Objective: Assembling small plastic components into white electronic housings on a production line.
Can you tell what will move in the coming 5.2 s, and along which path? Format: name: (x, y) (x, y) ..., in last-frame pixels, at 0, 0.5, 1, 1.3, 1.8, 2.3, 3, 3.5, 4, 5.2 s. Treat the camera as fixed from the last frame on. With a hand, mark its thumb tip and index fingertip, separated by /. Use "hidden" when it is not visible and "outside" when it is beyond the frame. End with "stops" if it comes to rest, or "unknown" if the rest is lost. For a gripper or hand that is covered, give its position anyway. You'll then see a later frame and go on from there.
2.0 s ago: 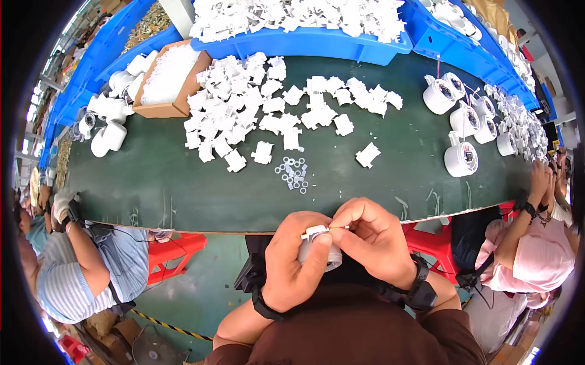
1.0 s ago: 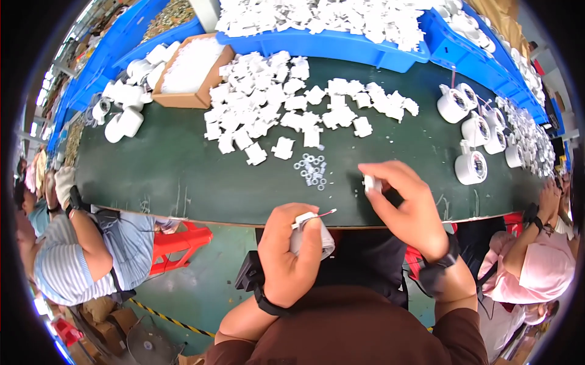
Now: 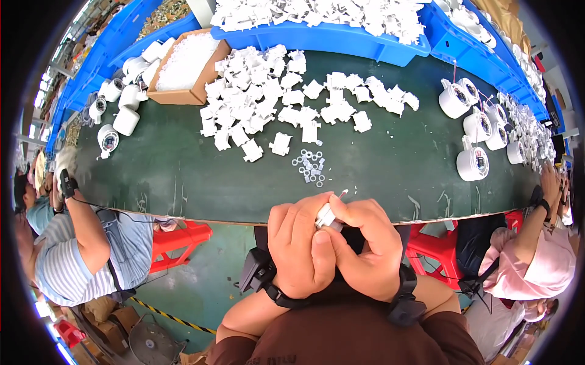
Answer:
white cylindrical camera housing: (325, 228) (301, 236) (287, 232) (313, 230) (314, 234) (312, 234) (126, 147) stops
white cylindrical camera housing: (473, 164) (473, 164) (473, 164) (473, 164) (473, 164) (473, 164) (447, 172) (329, 226) (328, 225) (321, 242)
white plastic bracket piece: (326, 216) (284, 216) (301, 212) (325, 214) (320, 222) (326, 215) hidden hidden hidden hidden
white plastic bracket piece: (362, 121) (362, 121) (362, 121) (362, 121) (362, 121) (362, 121) (362, 121) (362, 121) (362, 121) (346, 206)
small translucent ring: hidden hidden (322, 185) (339, 205) (323, 211) (329, 210) hidden hidden hidden hidden
left hand: (323, 231)/(326, 197) (291, 222)/(295, 206) (304, 220)/(296, 204) (321, 223)/(324, 201) (322, 225)/(321, 207) (322, 221)/(321, 216) (243, 212)/(228, 182) (334, 226)/(330, 195) (320, 212)/(323, 202) (311, 215)/(330, 215)
right hand: (327, 232)/(329, 203) (342, 183)/(339, 176) (332, 178)/(333, 175) (351, 204)/(344, 192) (331, 216)/(325, 206) (335, 213)/(328, 203) (431, 186)/(458, 157) (350, 236)/(345, 193) (336, 211)/(335, 204) (348, 220)/(338, 192)

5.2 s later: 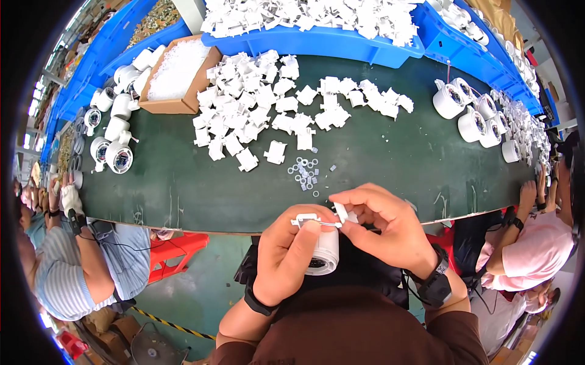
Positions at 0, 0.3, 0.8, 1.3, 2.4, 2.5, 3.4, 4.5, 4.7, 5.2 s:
white cylindrical camera housing: (320, 251) (313, 240) (317, 233) (321, 234) (311, 232) (311, 231) (317, 235) (305, 241) (217, 214) (136, 134)
white cylindrical camera housing: (472, 126) (472, 126) (472, 126) (472, 126) (472, 126) (472, 126) (472, 126) (472, 126) (472, 126) (455, 146)
white plastic bracket piece: (344, 214) (337, 228) (327, 225) (320, 225) (309, 219) (305, 218) (324, 221) hidden hidden hidden
left hand: (309, 224)/(328, 223) (317, 223)/(318, 212) (312, 233)/(319, 201) (319, 238)/(320, 208) (319, 226)/(316, 205) (314, 225)/(312, 206) (325, 222)/(325, 206) (314, 233)/(313, 226) (224, 213)/(207, 195) (273, 228)/(269, 211)
right hand: (346, 227)/(335, 199) (341, 247)/(329, 213) (328, 242)/(324, 207) (322, 239)/(326, 214) (338, 219)/(332, 199) (342, 209)/(334, 192) (341, 221)/(332, 211) (331, 226)/(325, 220) (388, 182)/(389, 178) (441, 154)/(463, 134)

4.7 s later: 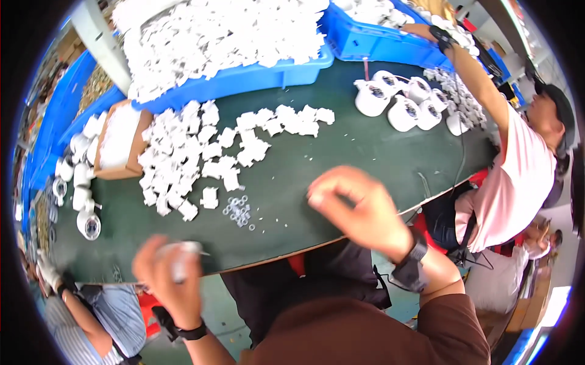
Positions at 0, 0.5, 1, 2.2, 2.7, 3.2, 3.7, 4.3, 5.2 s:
white cylindrical camera housing: (181, 260) (95, 202) stops
white cylindrical camera housing: (404, 115) (391, 140) (258, 260) (264, 260) (258, 265) (254, 266) (250, 265) (255, 257) (219, 269)
white plastic bracket piece: (246, 158) (246, 158) (246, 158) (246, 158) (246, 158) (256, 154) (291, 195) (269, 246) (235, 249)
left hand: (185, 258)/(165, 245) (227, 263)/(218, 250) (254, 256)/(244, 231) (261, 252)/(263, 238) (262, 250)/(261, 243) (251, 246)/(259, 242) (250, 245)/(254, 240) (265, 256)/(263, 228) (243, 252)/(227, 239)
right hand: (320, 198)/(321, 194) (378, 152)/(397, 125) (279, 274)/(259, 241) (278, 247)/(274, 245) (275, 238)/(273, 238) (267, 160)/(249, 148) (300, 209)/(279, 185) (276, 262)/(261, 231) (259, 217)/(258, 211)

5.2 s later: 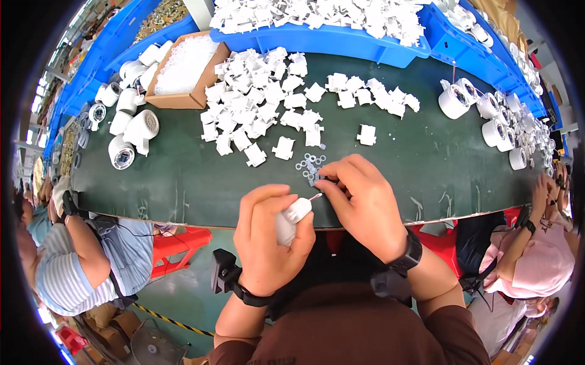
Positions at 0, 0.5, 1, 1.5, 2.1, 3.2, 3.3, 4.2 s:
white cylindrical camera housing: (288, 226) (324, 231) (326, 229) (319, 232) (177, 185) (123, 158) stops
white cylindrical camera housing: (453, 102) (453, 102) (453, 102) (453, 102) (453, 102) (327, 209) (326, 210) (334, 223)
white plastic bracket piece: (298, 210) (337, 215) (336, 216) (332, 215) hidden hidden hidden hidden
small translucent ring: (317, 180) (352, 181) (340, 212) (335, 212) hidden hidden hidden hidden
left hand: (304, 215)/(294, 197) (333, 219)/(332, 202) (333, 222)/(331, 206) (334, 219)/(329, 211) (199, 200)/(170, 177) (342, 215)/(320, 177) (339, 215)/(318, 180) (334, 216)/(337, 203)
right hand: (328, 183)/(329, 176) (360, 182)/(351, 176) (346, 216)/(336, 202) (347, 214)/(333, 201) (425, 141)/(434, 124) (341, 237)/(349, 200) (341, 238)/(347, 202) (344, 215)/(344, 208)

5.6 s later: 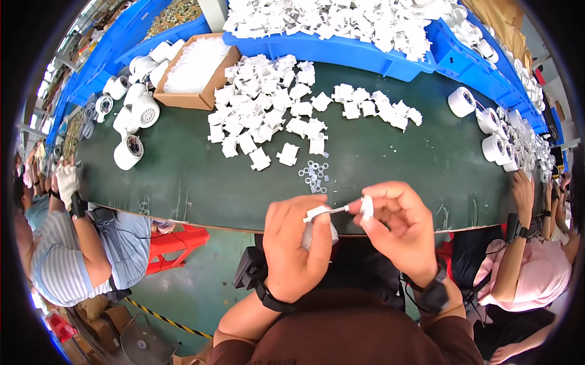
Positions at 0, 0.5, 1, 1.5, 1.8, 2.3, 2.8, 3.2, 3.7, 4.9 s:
white cylindrical camera housing: (320, 234) (321, 226) (317, 239) (283, 232) (306, 234) (308, 234) (298, 236) (183, 178) (137, 133) (137, 133)
white cylindrical camera housing: (462, 101) (462, 101) (462, 101) (462, 101) (462, 101) (462, 101) (462, 101) (462, 101) (462, 101) (470, 88)
bunch of white camera housings: (495, 138) (495, 138) (495, 138) (495, 138) (495, 138) (495, 138) (495, 138) (495, 138) (491, 136) (456, 166)
white plastic bracket piece: (367, 208) (330, 218) (317, 224) (296, 214) (317, 218) (314, 220) (309, 217) hidden hidden hidden
small translucent ring: hidden hidden hidden (317, 189) (342, 207) (318, 214) (315, 212) hidden hidden hidden
left hand: (325, 217)/(326, 208) (320, 225)/(322, 195) (326, 232)/(322, 207) (300, 220)/(293, 203) (317, 225)/(314, 207) (315, 225)/(316, 207) (311, 224)/(304, 216) (193, 179)/(170, 157) (221, 179)/(185, 153) (225, 184)/(199, 162)
right hand: (360, 224)/(361, 191) (329, 235)/(331, 205) (326, 239)/(328, 215) (331, 192)/(331, 187) (350, 206)/(345, 198) (326, 218)/(321, 207) (325, 215)/(320, 206) (373, 193)/(368, 188) (488, 119)/(499, 110) (455, 106)/(475, 74)

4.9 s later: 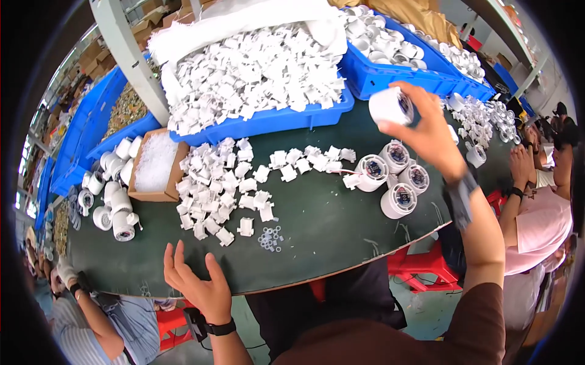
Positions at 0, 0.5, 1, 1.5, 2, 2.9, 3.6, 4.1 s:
white cylindrical camera housing: (391, 108) (284, 289) (225, 282) (240, 281) (250, 281) (295, 282) (293, 290) (291, 288)
pile of white plastic brackets: (212, 182) (212, 182) (207, 188) (243, 165) (320, 165) (315, 175) stops
left hand: (206, 259)/(180, 246) (302, 296)/(285, 264) (218, 279)/(213, 259) (240, 277)/(229, 258) (253, 279)/(241, 260) (301, 274)/(296, 260) (297, 279)/(294, 270) (290, 275)/(294, 272)
right hand: (382, 131)/(393, 91) (312, 294)/(281, 292) (206, 228)/(188, 206) (224, 190)/(222, 175) (312, 189)/(301, 169) (318, 269)/(310, 263) (319, 267)/(312, 259) (343, 213)/(345, 198)

